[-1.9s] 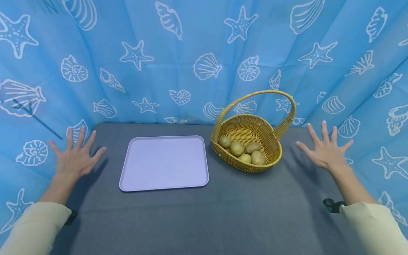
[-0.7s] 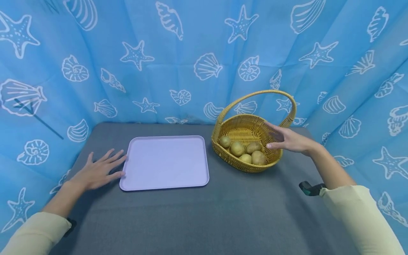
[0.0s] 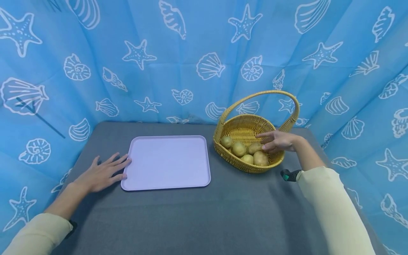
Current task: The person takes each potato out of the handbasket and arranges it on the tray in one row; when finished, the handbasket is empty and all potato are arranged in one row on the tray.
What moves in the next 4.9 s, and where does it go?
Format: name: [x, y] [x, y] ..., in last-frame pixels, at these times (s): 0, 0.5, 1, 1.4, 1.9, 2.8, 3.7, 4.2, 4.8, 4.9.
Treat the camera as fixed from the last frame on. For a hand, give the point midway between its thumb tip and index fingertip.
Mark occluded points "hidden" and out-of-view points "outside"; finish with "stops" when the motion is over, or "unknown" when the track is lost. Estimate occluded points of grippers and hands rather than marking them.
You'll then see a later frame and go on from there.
dark brown oblong potato: [254, 148] [254, 148] [253, 148] [251, 145] [240, 146] [167, 168] [141, 178] [135, 180] stops
right hand: [263, 143] [260, 145] [258, 144] [256, 141] [246, 144] [173, 166] [145, 176] [143, 177] [201, 167] [212, 162]

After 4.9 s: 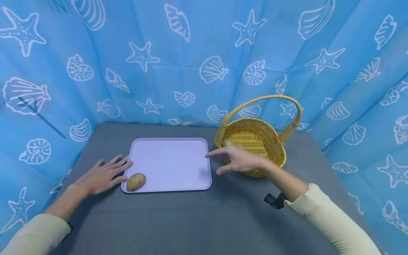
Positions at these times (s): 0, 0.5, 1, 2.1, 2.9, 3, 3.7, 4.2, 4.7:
large tan potato: [262, 163] [262, 163] [262, 163] [261, 159] [237, 157] [231, 159] [179, 173] [160, 179] [155, 180]
right hand: [214, 165] [262, 148] [266, 154] [263, 153] [240, 153] [234, 154] [181, 169] [162, 173] [161, 174]

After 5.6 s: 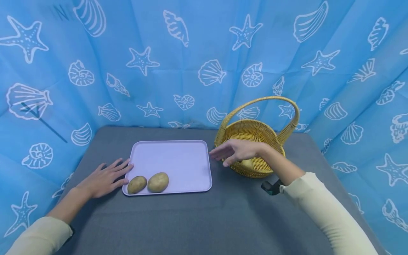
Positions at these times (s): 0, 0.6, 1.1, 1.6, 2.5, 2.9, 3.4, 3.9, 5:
small yellow potato: [247, 164] [247, 164] [247, 164] [248, 164] [250, 160] [247, 150] [222, 158] [196, 175] [173, 183]
right hand: [220, 159] [256, 156] [255, 160] [253, 162] [254, 156] [252, 147] [228, 154] [202, 171] [178, 177]

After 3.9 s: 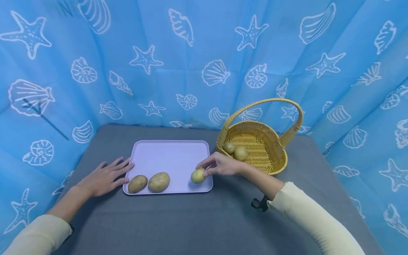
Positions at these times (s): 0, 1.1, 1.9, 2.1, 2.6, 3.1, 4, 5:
small yellow potato: [198, 176] [175, 183] stops
right hand: [204, 172] [180, 177] [228, 155] [239, 150] [251, 145] [249, 149] [244, 150] [244, 153]

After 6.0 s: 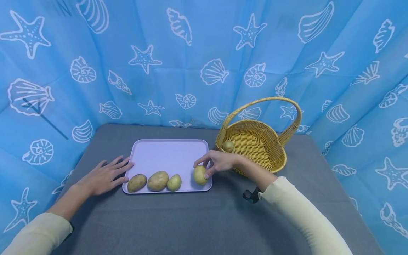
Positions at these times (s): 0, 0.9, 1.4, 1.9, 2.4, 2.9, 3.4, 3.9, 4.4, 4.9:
medium yellowish oval potato: [201, 175] [189, 180] stops
small round yellowish potato: [228, 146] [228, 146] [228, 146] [228, 146] [228, 146] [228, 146] [227, 148] [227, 148] [233, 148] [227, 162]
right hand: [203, 173] [192, 177] [206, 168] [235, 153] [238, 141] [233, 143] [231, 146] [230, 147] [237, 146] [231, 159]

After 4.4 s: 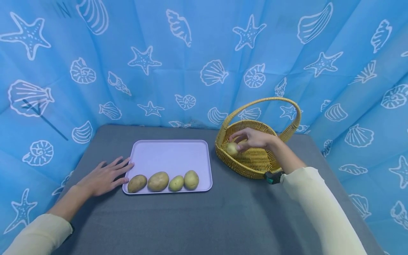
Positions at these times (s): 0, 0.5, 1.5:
small round yellowish potato: [233, 149] [227, 162] hidden
right hand: [237, 146] [231, 159] unknown

